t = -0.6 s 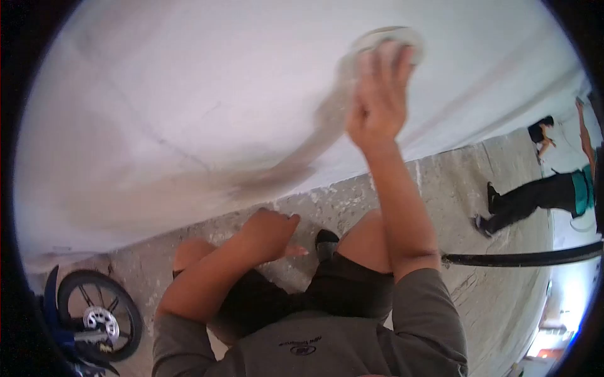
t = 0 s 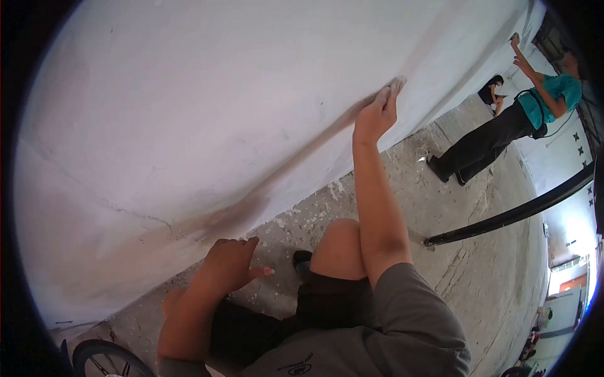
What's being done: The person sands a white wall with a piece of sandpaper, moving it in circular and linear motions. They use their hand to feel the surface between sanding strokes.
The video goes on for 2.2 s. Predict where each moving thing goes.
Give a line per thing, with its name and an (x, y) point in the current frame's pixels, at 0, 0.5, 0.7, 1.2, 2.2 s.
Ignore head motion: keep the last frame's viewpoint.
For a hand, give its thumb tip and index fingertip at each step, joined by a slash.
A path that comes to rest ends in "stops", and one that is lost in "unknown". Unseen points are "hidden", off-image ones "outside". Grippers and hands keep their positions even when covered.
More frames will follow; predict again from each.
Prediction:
round pale sandpaper disc: (396, 86) (391, 104) (395, 88) (385, 110) (394, 86)
right hand: (389, 91)/(394, 83) (388, 100)/(393, 94) (388, 91)/(394, 85) (385, 104)/(388, 98) (385, 94)/(391, 86)

